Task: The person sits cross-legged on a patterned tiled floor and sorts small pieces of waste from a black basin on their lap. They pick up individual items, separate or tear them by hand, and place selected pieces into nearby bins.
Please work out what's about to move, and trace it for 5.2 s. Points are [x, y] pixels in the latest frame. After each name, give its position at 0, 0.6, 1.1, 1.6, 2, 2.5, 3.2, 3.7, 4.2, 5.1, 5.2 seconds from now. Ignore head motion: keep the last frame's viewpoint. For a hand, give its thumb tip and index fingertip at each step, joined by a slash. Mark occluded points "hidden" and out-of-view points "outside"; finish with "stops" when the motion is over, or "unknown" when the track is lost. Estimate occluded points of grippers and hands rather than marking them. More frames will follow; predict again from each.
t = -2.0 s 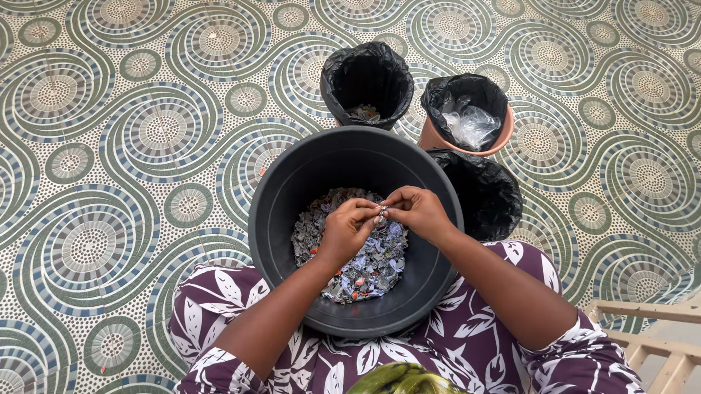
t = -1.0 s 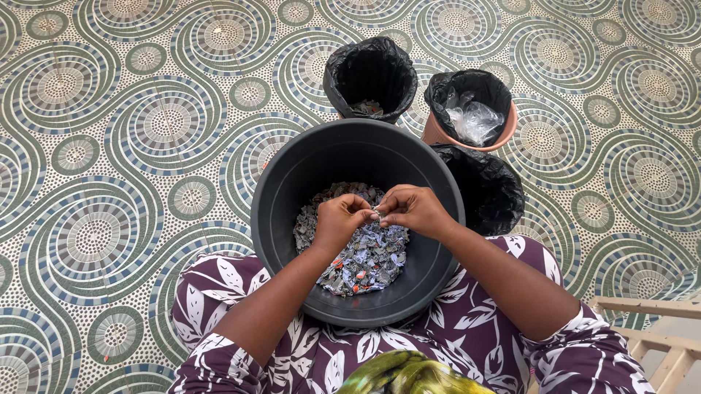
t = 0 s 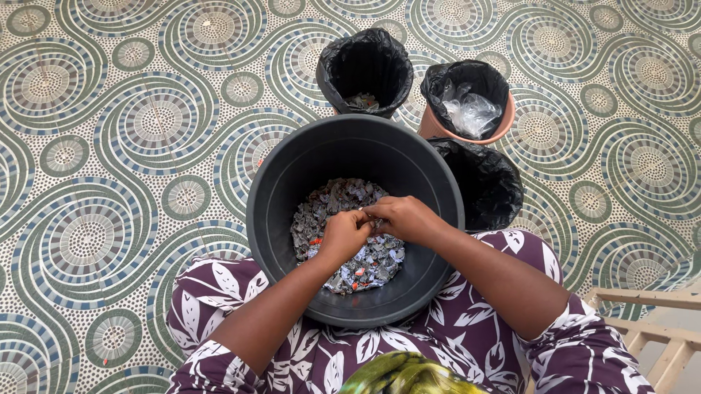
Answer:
small grey paper scrap: [372, 222] [378, 193] hidden hidden hidden hidden hidden hidden hidden hidden hidden
left hand: [371, 225]/[369, 224] [376, 217]/[361, 195] [374, 216]/[357, 191] [371, 208]/[357, 184] [354, 244]/[337, 225] [353, 230]/[335, 215] [385, 219]/[372, 204] [375, 210]/[368, 206] [370, 203]/[368, 218] [370, 206]/[379, 216] [370, 205]/[380, 216]
right hand: [375, 232]/[363, 212] [382, 192]/[379, 187] [468, 146]/[462, 143] [403, 177]/[395, 165] [373, 220]/[370, 218] [367, 221]/[362, 219] [386, 208]/[384, 193] [383, 206]/[389, 199] [382, 214]/[384, 199] stops

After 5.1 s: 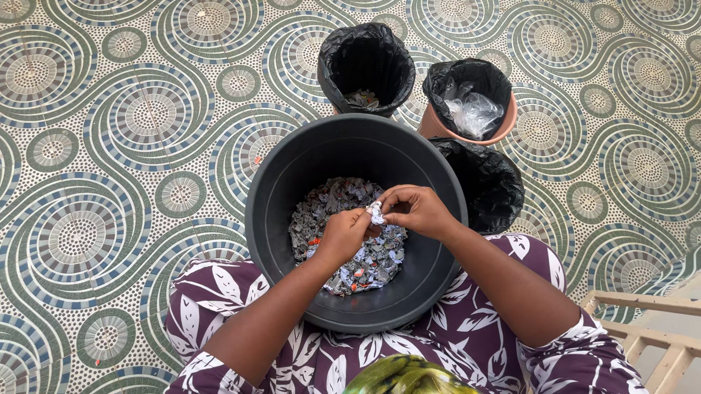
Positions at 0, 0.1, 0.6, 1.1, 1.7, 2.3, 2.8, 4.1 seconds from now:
left hand: [369, 211]/[378, 221] [369, 210]/[379, 221] [366, 206]/[379, 217] [372, 213]/[377, 219] [370, 220]/[373, 227] [377, 225]/[381, 232] [377, 269]/[371, 264] [369, 211]/[363, 207]
right hand: [383, 220]/[383, 214] [382, 221]/[381, 209] [386, 214]/[385, 206] [385, 216]/[377, 208] [379, 228]/[370, 212] [380, 229]/[373, 210] [393, 282]/[370, 235] [397, 208]/[387, 197]

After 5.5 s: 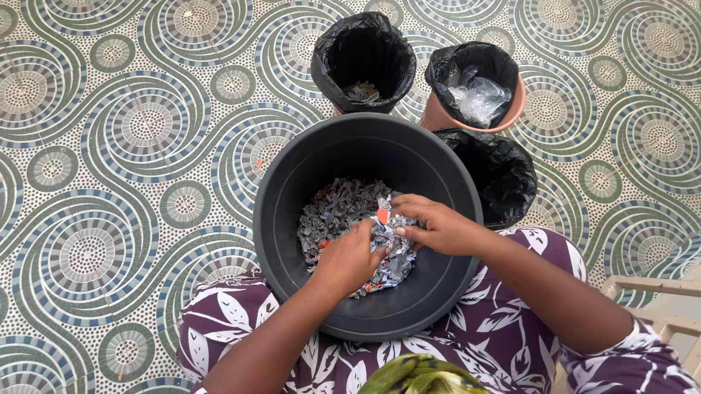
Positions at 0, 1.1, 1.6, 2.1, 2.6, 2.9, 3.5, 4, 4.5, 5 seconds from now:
crumpled grey and lilac paper clump: [390, 228] [399, 223] [395, 231] [395, 225] [388, 230] [391, 221] [385, 229] [379, 242] [380, 236] [402, 213]
left hand: [385, 249]/[369, 226] [387, 232]/[383, 219] [384, 233]/[379, 224] [380, 232]/[379, 221] [388, 235]/[381, 223] [384, 237]/[379, 222] [391, 239]/[383, 213] [375, 251]/[374, 219] [385, 259]/[374, 217] [377, 239]/[373, 209]
right hand: [401, 226]/[391, 216] [399, 233]/[396, 221] [394, 245]/[386, 224] [397, 232]/[390, 220] [390, 238]/[391, 220] [399, 223]/[392, 214] [397, 230]/[389, 219] [373, 249]/[368, 240] [378, 246]/[371, 232] [385, 227]/[371, 220]

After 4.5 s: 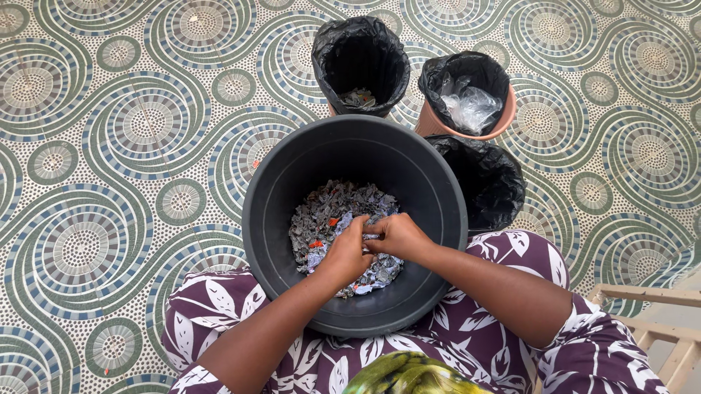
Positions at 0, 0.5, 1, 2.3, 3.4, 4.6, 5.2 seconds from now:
crumpled grey and lilac paper clump: [370, 235] [392, 213] [417, 189] hidden hidden hidden hidden
left hand: [374, 258]/[365, 217] [367, 237]/[364, 208] [368, 241]/[365, 209] [329, 227]/[328, 222] [371, 232]/[364, 225] [371, 227]/[369, 210] [367, 220]/[367, 216]
right hand: [368, 245]/[361, 231] [375, 226]/[361, 219] [425, 186]/[412, 182] [370, 217]/[359, 218] [391, 223]/[386, 217] [385, 216]/[383, 212] [387, 216]/[382, 208]

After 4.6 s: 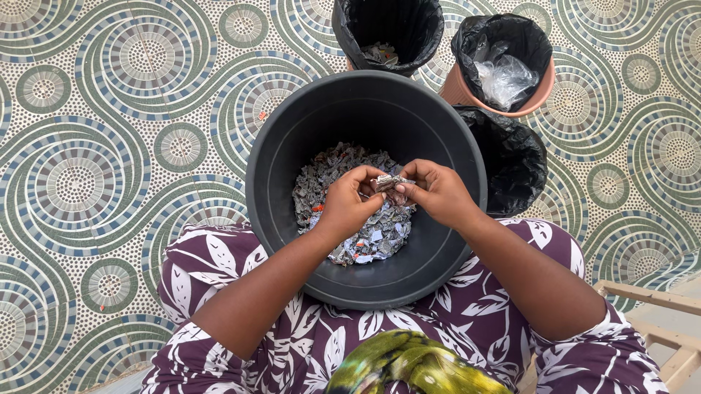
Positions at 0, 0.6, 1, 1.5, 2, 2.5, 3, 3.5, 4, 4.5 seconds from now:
folded grey and white paper scrap: [390, 183] [390, 182] [398, 184] [394, 181] [398, 186] [391, 185] [395, 191] [386, 190] [385, 185] [479, 126]
left hand: [384, 196]/[384, 178] [380, 189]/[381, 185] [392, 197]/[394, 187] [388, 192]/[390, 180] [396, 199]/[394, 176] [392, 196]/[390, 172] [393, 197]/[392, 183] [388, 197]/[382, 193] [389, 194]/[386, 199] [369, 173]/[370, 178]
right hand: [399, 187]/[398, 182] [401, 187]/[398, 178] [396, 190]/[400, 179] [400, 186]/[395, 175] [403, 179]/[407, 167] [398, 191]/[391, 180] [401, 191]/[393, 186] [395, 192]/[398, 177] [389, 202]/[390, 188] [476, 134]/[485, 125]

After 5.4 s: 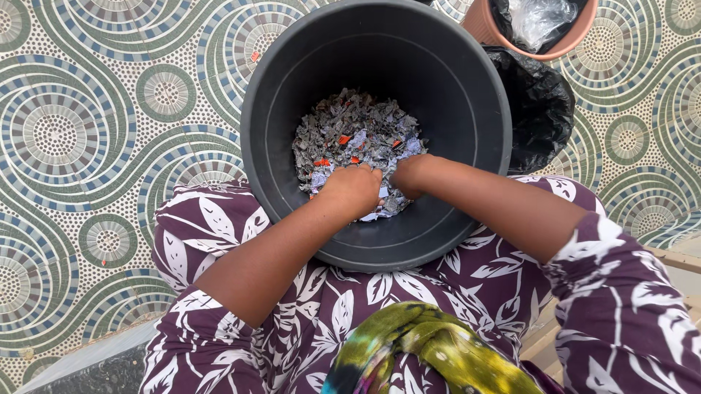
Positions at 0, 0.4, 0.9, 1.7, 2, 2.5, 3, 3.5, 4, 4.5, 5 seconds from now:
printed grey-blue paper scrap: hidden hidden [408, 172] [399, 164] [396, 164] [405, 151] [410, 150] [402, 151] [404, 148] [403, 154] [404, 155]
left hand: [380, 206]/[370, 182] [368, 198]/[365, 182] [381, 178]/[385, 172] [387, 174]/[377, 171] [389, 170]/[377, 172] [399, 157]/[389, 143] [405, 162]/[397, 153] [405, 162]/[391, 157] [408, 160]/[393, 146] [406, 165]/[399, 151] [405, 165]/[397, 136]
right hand: [411, 195]/[400, 190] [385, 210]/[378, 204] [411, 174]/[412, 161] [414, 156]/[396, 146] [403, 174]/[390, 154] [412, 150]/[406, 138] [416, 147]/[413, 135] [409, 150]/[402, 144] [408, 149]/[409, 136] [407, 158]/[398, 136] [406, 155]/[406, 152]

